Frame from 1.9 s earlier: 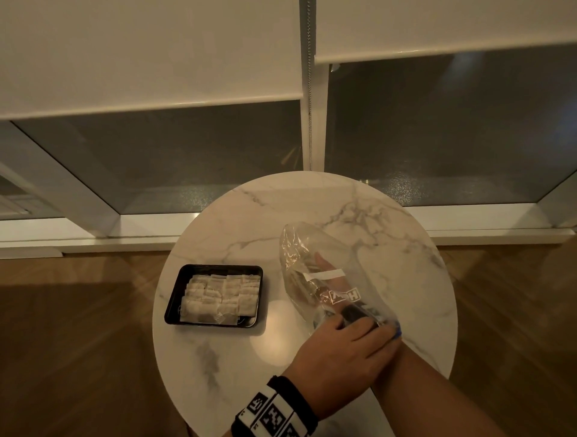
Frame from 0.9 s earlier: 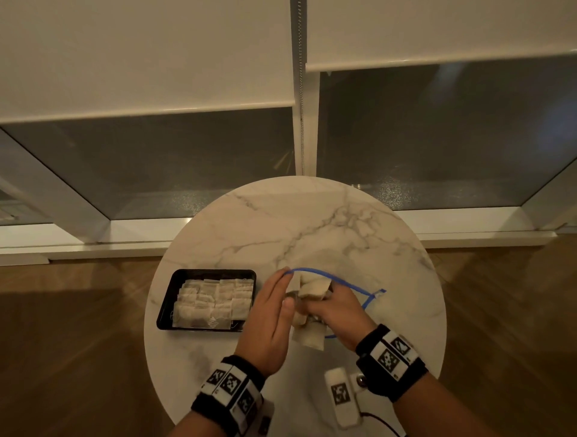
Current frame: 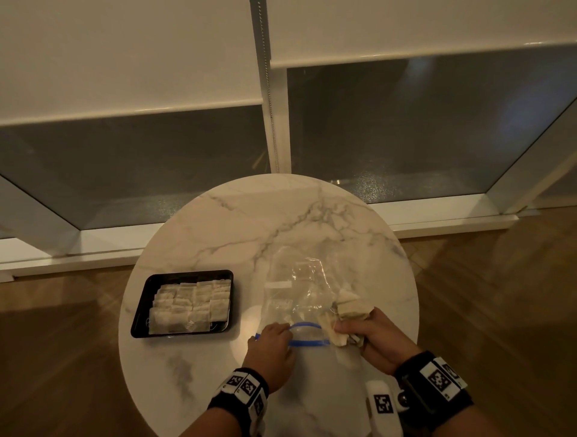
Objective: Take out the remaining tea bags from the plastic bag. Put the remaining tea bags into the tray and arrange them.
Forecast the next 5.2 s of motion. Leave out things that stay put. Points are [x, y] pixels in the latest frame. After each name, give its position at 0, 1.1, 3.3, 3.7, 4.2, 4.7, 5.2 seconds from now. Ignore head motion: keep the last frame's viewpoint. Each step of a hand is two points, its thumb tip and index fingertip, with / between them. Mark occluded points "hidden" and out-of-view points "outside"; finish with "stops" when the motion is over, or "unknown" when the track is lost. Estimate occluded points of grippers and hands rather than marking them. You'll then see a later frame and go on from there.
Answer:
clear zip bag with blue seal: [302, 296] [307, 294] [328, 262] [328, 264] [338, 256] [322, 278] [322, 273]
bunch of white tea bags: [347, 320] [252, 347] [228, 352] stops
white tea bag: hidden hidden hidden hidden hidden [336, 307] [277, 318]
left hand: [292, 345]/[295, 336] [254, 334]/[249, 320] [305, 298]/[324, 263] [310, 283]/[319, 267] [300, 283]/[305, 260] [300, 329]/[301, 303] [266, 321]/[268, 312]
right hand: [335, 330]/[329, 309] [295, 330]/[294, 330] [309, 269]/[312, 255] [303, 279]/[309, 272] [324, 285]/[314, 280] [341, 303]/[338, 298] [284, 309]/[283, 308]

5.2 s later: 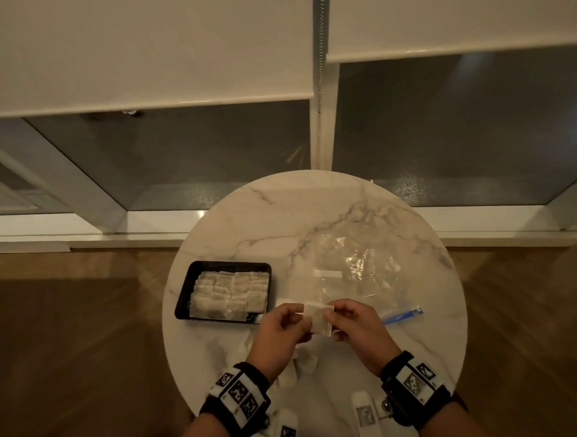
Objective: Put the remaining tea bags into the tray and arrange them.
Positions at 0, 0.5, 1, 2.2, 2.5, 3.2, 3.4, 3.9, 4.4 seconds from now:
bunch of white tea bags: [290, 362] [290, 362] [290, 362] [269, 364] [279, 363] stops
white tea bag: [317, 319] [254, 316] [251, 302] [254, 308] [254, 308] [254, 308] [254, 308] hidden hidden
white tea bag: hidden hidden hidden hidden hidden [282, 309] [264, 303] [247, 309] [245, 310]
left hand: [307, 321]/[309, 312] [241, 319]/[243, 315] [225, 323]/[232, 318] [254, 361]/[264, 347] [264, 369]/[260, 362] [230, 349]/[230, 347] [222, 341]/[224, 339] [223, 335]/[230, 318] [230, 335]/[236, 318]
right hand: [326, 312]/[324, 310] [254, 309]/[253, 310] [257, 299]/[254, 299] [288, 359]/[288, 342] [280, 364]/[281, 345] [289, 310]/[292, 311] [272, 302]/[274, 303] [252, 305]/[253, 303] [255, 302]/[255, 301]

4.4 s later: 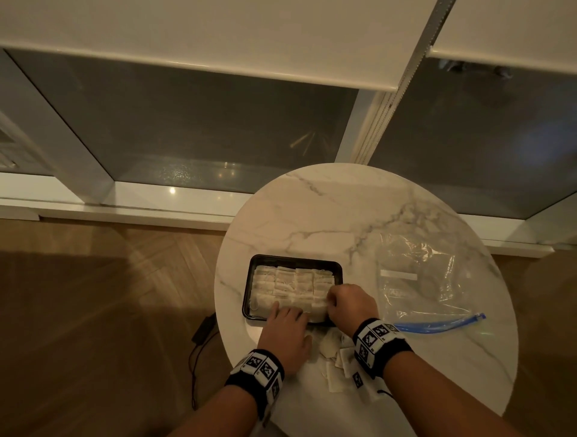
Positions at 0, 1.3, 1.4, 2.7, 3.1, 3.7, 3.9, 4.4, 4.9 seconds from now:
white tea bag: hidden hidden hidden hidden [370, 326] [367, 299] [365, 300] [356, 298] [303, 285]
left hand: [309, 334]/[307, 316] [332, 324]/[335, 294] [333, 324]/[333, 295] [332, 336]/[328, 317] [328, 330]/[325, 321] [328, 326]/[326, 315] [329, 326]/[321, 313] [329, 327]/[325, 312] [279, 322]/[277, 308]
right hand: [333, 301]/[328, 299] [377, 355]/[379, 344] [373, 355]/[374, 343] [351, 361]/[352, 363] [369, 328]/[379, 336] [375, 305]/[382, 314] [372, 306]/[378, 314] [366, 306]/[374, 313] [314, 287]/[309, 279]

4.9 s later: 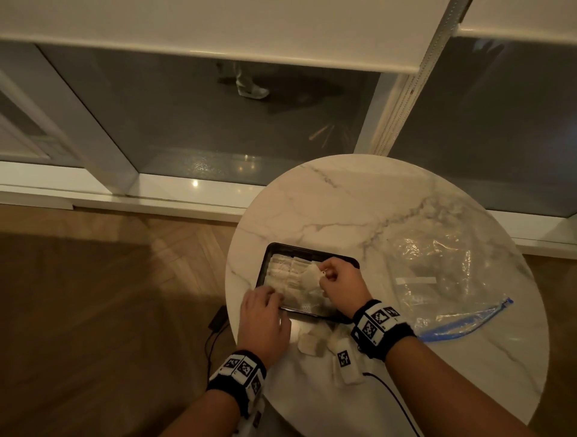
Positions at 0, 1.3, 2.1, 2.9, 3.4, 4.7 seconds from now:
white tea bag: [311, 278] [273, 289] [283, 286] hidden hidden hidden
white tea bag: [344, 376] [344, 376] [344, 376] [344, 376] [344, 376] [332, 359]
left hand: [286, 314]/[284, 300] [267, 300]/[266, 295] [277, 303]/[273, 302] [300, 318]/[297, 313] [329, 382]/[331, 377] [332, 385]/[332, 381]
right hand: [323, 280]/[318, 272] [287, 286]/[275, 283] [293, 276]/[289, 272] [342, 312]/[341, 309] [352, 349]/[357, 331] [371, 346]/[376, 346]

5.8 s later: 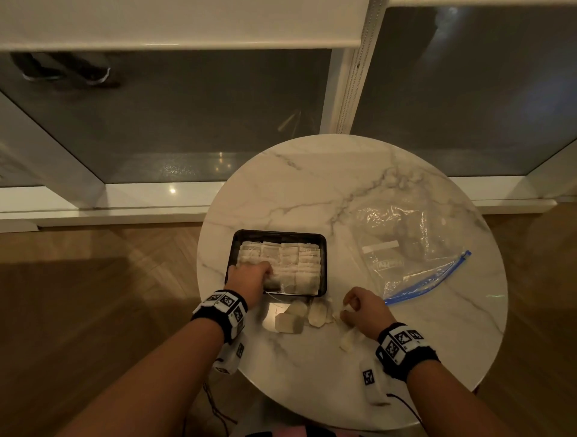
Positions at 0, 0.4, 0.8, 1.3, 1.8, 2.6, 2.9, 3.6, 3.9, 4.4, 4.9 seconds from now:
white tea bag: [343, 314] [343, 288] [308, 271] [288, 279] [279, 280] hidden hidden hidden hidden hidden hidden
white tea bag: hidden hidden hidden hidden hidden hidden hidden hidden hidden [330, 309] [329, 280]
left hand: [254, 279]/[269, 271] [265, 274]/[272, 261] [285, 299]/[287, 284] [273, 295]/[268, 288] [273, 293]/[263, 290] [290, 301]/[284, 290] [304, 330]/[308, 315] [304, 343]/[311, 322] [304, 344]/[311, 320] [300, 342]/[305, 324] [315, 286]/[315, 280]
right hand: [343, 314]/[345, 306] [346, 283]/[347, 276] [313, 266]/[312, 261] [296, 273]/[291, 269] [289, 274]/[284, 272] [335, 287]/[334, 280] [324, 317]/[325, 291] [341, 305]/[338, 303] [323, 314]/[329, 306] [335, 308]/[338, 308] [332, 288]/[330, 270]

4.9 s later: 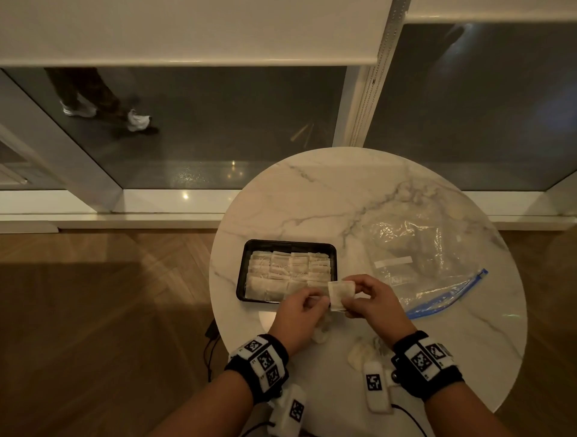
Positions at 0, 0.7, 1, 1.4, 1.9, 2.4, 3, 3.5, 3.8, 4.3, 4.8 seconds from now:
white tea bag: [341, 295] [319, 288] [321, 281] [322, 277] [308, 293] [306, 292] [317, 291] stops
left hand: [327, 300]/[326, 294] [309, 288]/[310, 287] [303, 292]/[304, 291] [285, 313]/[293, 308] [281, 310]/[292, 303] [292, 308]/[288, 305] [295, 314]/[285, 304] [292, 311]/[286, 303] [302, 316]/[296, 305] [363, 347]/[351, 347] [371, 347]/[351, 369]
right hand: [344, 302]/[342, 284] [325, 290]/[324, 283] [326, 279]/[324, 273] [330, 270]/[323, 264] [321, 284]/[307, 285] [311, 285]/[310, 285] [309, 309]/[309, 309] [310, 311]/[308, 306] [342, 302]/[334, 295] [405, 346]/[401, 331] [399, 347]/[407, 345]

